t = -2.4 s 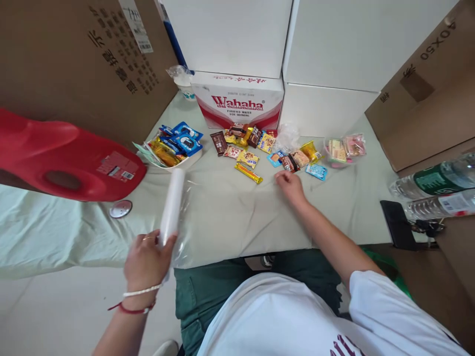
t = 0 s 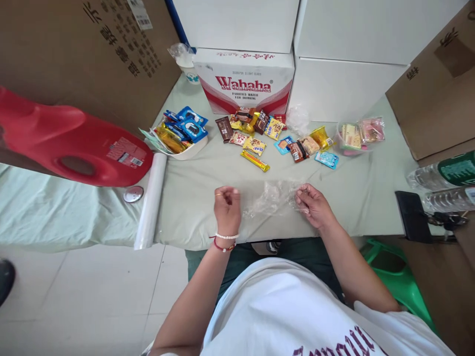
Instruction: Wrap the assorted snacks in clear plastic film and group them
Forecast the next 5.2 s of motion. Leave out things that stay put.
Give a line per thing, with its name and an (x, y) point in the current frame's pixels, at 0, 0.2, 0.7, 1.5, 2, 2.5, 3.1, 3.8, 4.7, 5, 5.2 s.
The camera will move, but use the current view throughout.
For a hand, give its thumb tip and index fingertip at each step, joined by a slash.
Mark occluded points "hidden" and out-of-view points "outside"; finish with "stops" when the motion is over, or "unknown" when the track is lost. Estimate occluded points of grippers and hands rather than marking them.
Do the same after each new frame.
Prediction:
clear plastic film sheet: (270, 200) (288, 199) (282, 196) (259, 186) (265, 190) (256, 198) (270, 200) (269, 203) (269, 215) stops
yellow snack packets: (255, 145) (255, 145) (255, 145) (255, 145) (255, 145) (255, 145) (255, 145) (253, 140) (258, 200) (259, 198) (264, 198)
left hand: (239, 188)/(232, 189) (297, 212)/(287, 191) (249, 176)/(250, 184) (222, 171)/(220, 179) (255, 169)/(248, 179) (211, 174)/(212, 171) (240, 210)/(235, 192) stops
right hand: (297, 191)/(300, 193) (295, 198)/(294, 197) (317, 152)/(317, 150) (297, 177)/(298, 172) (266, 218)/(254, 210) (275, 247)/(261, 238) (302, 173)/(302, 169) (254, 145)/(263, 139) (268, 202)/(255, 190) (263, 206)/(259, 186) (267, 196)/(269, 188)

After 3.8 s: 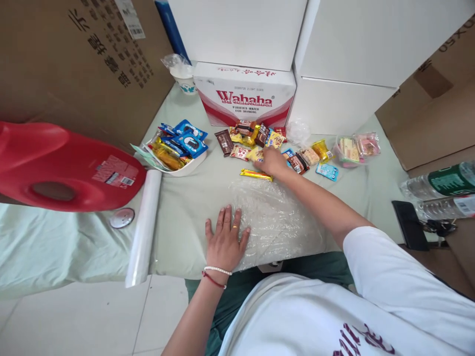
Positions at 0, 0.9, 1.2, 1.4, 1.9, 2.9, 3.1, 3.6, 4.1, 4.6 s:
clear plastic film sheet: (275, 220) (276, 232) (277, 231) (275, 233) (273, 231) (274, 231) (273, 229) (275, 223) (276, 214) (279, 211)
yellow snack packets: (255, 154) (266, 218) (267, 216) (272, 216) stops
left hand: (247, 229)/(240, 210) (246, 229)/(240, 210) (246, 228)/(239, 210) (246, 228)/(239, 210) (246, 228)/(239, 211) (241, 227)/(237, 210) (239, 225)/(234, 209) (250, 208)/(247, 197) (220, 208)/(221, 204) (250, 192)/(252, 181)
right hand: (256, 159)/(265, 153) (275, 219)/(261, 206) (271, 224)/(265, 202) (274, 212)/(275, 204) (277, 216)/(281, 208) (273, 224)/(267, 205) (278, 229)/(274, 205) (293, 250)/(283, 243) (299, 244)/(287, 244) (300, 247)/(288, 246)

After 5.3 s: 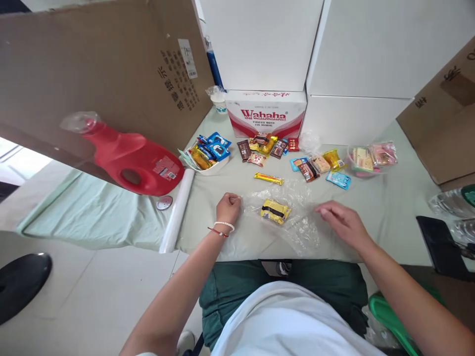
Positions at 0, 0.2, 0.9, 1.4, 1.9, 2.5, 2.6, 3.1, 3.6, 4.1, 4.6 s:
clear plastic film sheet: (282, 216) (281, 217) (276, 220) (276, 221) (277, 222) (277, 210) (274, 206) (281, 209) (287, 207) (282, 205) (262, 205)
left hand: (238, 198)/(237, 198) (232, 202)/(236, 195) (253, 217)/(255, 205) (250, 222)/(251, 206) (240, 231)/(257, 222) (248, 222)/(252, 224) (240, 211)/(243, 213) (274, 242)/(281, 231) (268, 201)/(262, 191) (258, 189)/(260, 191) (241, 191)/(243, 193)
right hand: (318, 214)/(311, 214) (287, 209)/(289, 201) (274, 220)/(274, 198) (286, 217)/(274, 205) (287, 224)/(275, 207) (299, 213)/(291, 215) (294, 202)/(290, 204) (282, 185)/(284, 170) (280, 183)/(281, 184) (280, 183)/(280, 185) (272, 214)/(264, 208)

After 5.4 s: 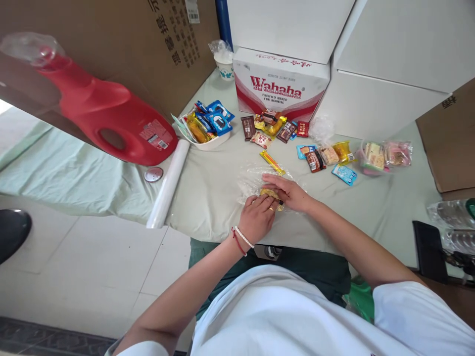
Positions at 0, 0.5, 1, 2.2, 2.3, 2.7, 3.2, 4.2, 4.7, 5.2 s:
clear plastic film sheet: (266, 188) (272, 193) (269, 195) (279, 192) (271, 192) (258, 188) (258, 191) (372, 153) (373, 148) (374, 143)
yellow snack packets: (271, 196) (273, 198) (267, 196) (269, 191) (267, 192) (258, 188) (258, 191) (371, 154) (372, 148) (373, 144)
left hand: (274, 211)/(282, 204) (273, 207)/(281, 201) (240, 200)/(250, 197) (281, 214)/(276, 190) (279, 212)/(273, 188) (256, 206)/(263, 194) (258, 198)/(256, 188) (256, 215)/(248, 196) (234, 222)/(237, 210) (235, 224)/(240, 214)
right hand: (275, 189)/(262, 180) (276, 173)/(272, 173) (275, 208)/(258, 203) (289, 195)/(289, 197) (281, 192)/(281, 195) (261, 191)/(264, 194) (261, 195)/(264, 198) (372, 158)/(370, 157) unknown

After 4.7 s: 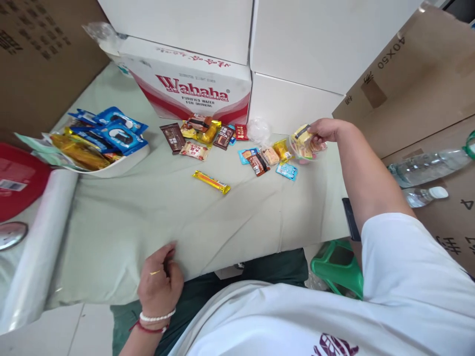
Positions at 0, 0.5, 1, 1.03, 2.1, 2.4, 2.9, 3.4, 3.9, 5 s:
clear plastic film sheet: (300, 147) (301, 142) (302, 137) stops
yellow snack packets: (300, 147) (301, 142) (302, 137) stops
clear plastic film sheet: (260, 131) (260, 131) (270, 144) (271, 144) (234, 230) (237, 228) (235, 234) (223, 232) (238, 225) (234, 219)
left hand: (174, 261)/(174, 246) (177, 263)/(180, 250) (184, 254)/(187, 248) (190, 251)/(196, 247) (227, 221)/(222, 225) (216, 221)/(213, 226) (211, 222)/(210, 227) (178, 227)/(179, 230) (218, 223)/(219, 211) (198, 224)/(197, 208)

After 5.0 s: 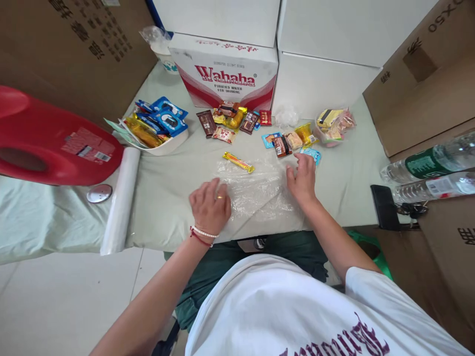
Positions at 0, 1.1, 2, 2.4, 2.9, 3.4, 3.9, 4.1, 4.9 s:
clear plastic film sheet: (258, 193) (260, 198) (252, 198) (256, 203) (264, 203) (254, 203) (257, 205) (255, 202) (259, 201)
pale orange snack packet: (294, 140) (290, 148) (245, 193) stops
left hand: (228, 194)/(227, 182) (236, 212)/(228, 188) (205, 225)/(223, 207) (213, 223)/(237, 207) (242, 215)/(256, 202) (211, 199)/(207, 192) (225, 223)/(244, 209) (218, 210)/(230, 198) (228, 205)/(221, 189)
right hand: (285, 169)/(286, 157) (290, 154)/(292, 143) (280, 220)/(273, 212) (273, 201)/(261, 203) (252, 240)/(240, 242) (258, 214)/(246, 211) (244, 175)/(234, 172) (240, 166)/(232, 161) (247, 174)/(252, 186)

